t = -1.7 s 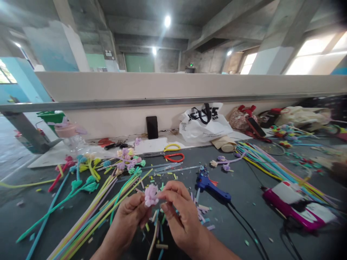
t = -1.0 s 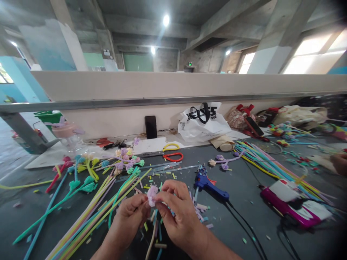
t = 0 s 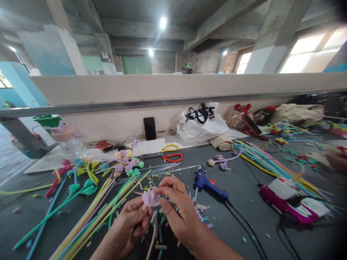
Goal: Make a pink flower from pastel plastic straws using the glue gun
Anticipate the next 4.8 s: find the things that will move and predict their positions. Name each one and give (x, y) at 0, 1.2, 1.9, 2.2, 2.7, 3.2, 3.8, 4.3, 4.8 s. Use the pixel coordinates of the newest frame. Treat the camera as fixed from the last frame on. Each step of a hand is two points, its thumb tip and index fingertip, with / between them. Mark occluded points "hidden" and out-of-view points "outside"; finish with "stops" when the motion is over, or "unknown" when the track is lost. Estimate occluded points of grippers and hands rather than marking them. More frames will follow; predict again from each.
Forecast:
pink pipe-cleaner flower: (150, 199) (152, 195) (152, 198) (148, 199) (151, 202) (151, 202) (143, 202) (144, 212) (146, 228)
left hand: (150, 205)/(150, 211) (156, 204)/(151, 218) (151, 204)/(157, 207) (147, 206)/(150, 202) unknown
right hand: (163, 200)/(154, 192) (161, 200)/(159, 200) (158, 204)/(157, 203) (163, 206)/(160, 200) (158, 210)/(156, 209) (158, 208)/(156, 213) (161, 200)/(155, 191) (156, 206)/(154, 209) (152, 215)/(152, 223)

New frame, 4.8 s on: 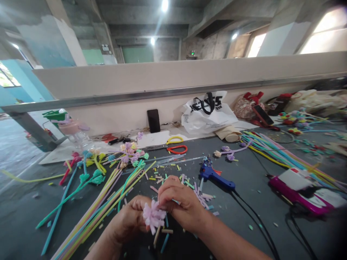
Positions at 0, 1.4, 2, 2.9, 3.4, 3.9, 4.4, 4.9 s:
pink pipe-cleaner flower: (153, 214) (159, 214) (157, 204) (160, 207) (140, 179) (141, 175) (161, 187) (161, 188)
left hand: (151, 216)/(148, 223) (157, 215)/(152, 227) (153, 205)/(153, 213) (157, 207)/(154, 219) (139, 188)/(139, 198) (142, 182)/(143, 188) (154, 197)/(158, 200) (156, 194)/(155, 204)
right hand: (159, 202)/(159, 210) (166, 206)/(163, 209) (164, 206)/(163, 211) (161, 203)/(163, 205) (165, 182)/(159, 181) (160, 187)/(158, 181) (154, 195)/(156, 181) (157, 198)/(157, 182)

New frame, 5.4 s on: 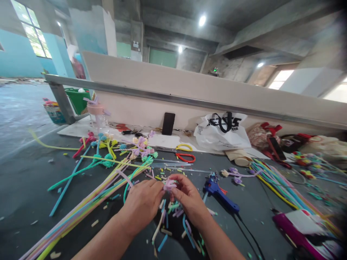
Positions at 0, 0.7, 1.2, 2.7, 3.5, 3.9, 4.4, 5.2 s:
pink pipe-cleaner flower: (170, 186) (170, 184) (171, 186) (166, 186) (168, 186) (168, 189) (167, 201) (169, 209)
left hand: (162, 191)/(162, 193) (165, 187)/(162, 198) (172, 190)/(169, 198) (162, 192)/(157, 199) (163, 189)/(160, 199) (165, 192)/(161, 202) (165, 203)/(159, 212) (167, 208)/(161, 219)
right hand: (172, 189)/(171, 180) (183, 187)/(177, 175) (175, 194)/(173, 180) (174, 181)/(173, 181) (171, 190)/(172, 194) (174, 189)/(175, 194) (179, 190)/(175, 191) (173, 195)/(172, 200)

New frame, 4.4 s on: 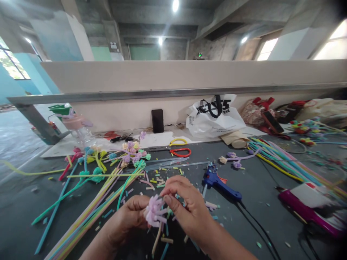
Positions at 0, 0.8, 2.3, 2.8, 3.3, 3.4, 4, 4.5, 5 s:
pink pipe-cleaner flower: (155, 211) (159, 219) (161, 194) (149, 181) (159, 186) (159, 188) (122, 165) (111, 163) (128, 169)
left hand: (152, 213)/(150, 224) (156, 219)/(153, 232) (155, 199)/(158, 206) (147, 185)/(147, 198) (152, 195)/(154, 198) (152, 195)/(154, 199) (124, 173)/(131, 180) (110, 171)/(120, 167) (126, 175)/(131, 179)
right hand: (166, 196)/(162, 198) (162, 202)/(161, 208) (166, 186)/(160, 189) (168, 183)/(163, 180) (159, 191)/(157, 178) (159, 190)/(158, 180) (170, 180)/(170, 165) (167, 180)/(168, 166) (167, 183)/(168, 169)

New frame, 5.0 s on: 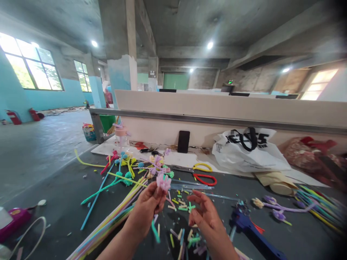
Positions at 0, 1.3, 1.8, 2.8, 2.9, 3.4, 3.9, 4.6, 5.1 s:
pink pipe-cleaner flower: (163, 182) (184, 208) (183, 209) (178, 197) (177, 197) (196, 223) (190, 216) (186, 210) (188, 215)
left hand: (162, 187)/(164, 192) (180, 215)/(181, 221) (179, 215)/(177, 226) (176, 202)/(175, 210) (177, 203)/(175, 211) (189, 230)/(187, 240) (185, 222)/(184, 224) (178, 215)/(182, 223) (193, 223)/(187, 229)
right hand: (194, 207)/(194, 193) (190, 216)/(188, 218) (190, 216)/(188, 219) (194, 211)/(192, 203) (194, 212)/(192, 203) (197, 206)/(196, 200) (195, 210)/(191, 203) (203, 202)/(198, 198) (212, 201)/(205, 196)

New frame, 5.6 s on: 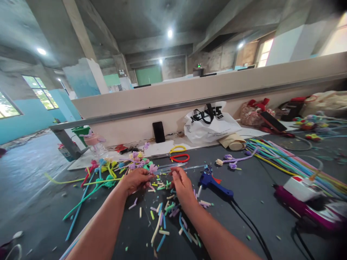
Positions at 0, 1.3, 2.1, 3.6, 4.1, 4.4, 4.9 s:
pink pipe-cleaner flower: (152, 170) (146, 175) (145, 181) (140, 194) (141, 195) (143, 195) (144, 187)
scissors with red and yellow handles: (169, 155) (169, 155) (169, 155) hidden (175, 215) (177, 217) (178, 208)
left hand: (156, 176)/(153, 180) (146, 178)/(147, 187) (145, 183)/(147, 193) (134, 198)/(135, 212) (135, 202)/(135, 218) (138, 201)/(137, 216) (140, 191)/(139, 204)
right hand: (174, 172)/(171, 170) (195, 146)/(194, 137) (185, 161)/(180, 157) unknown

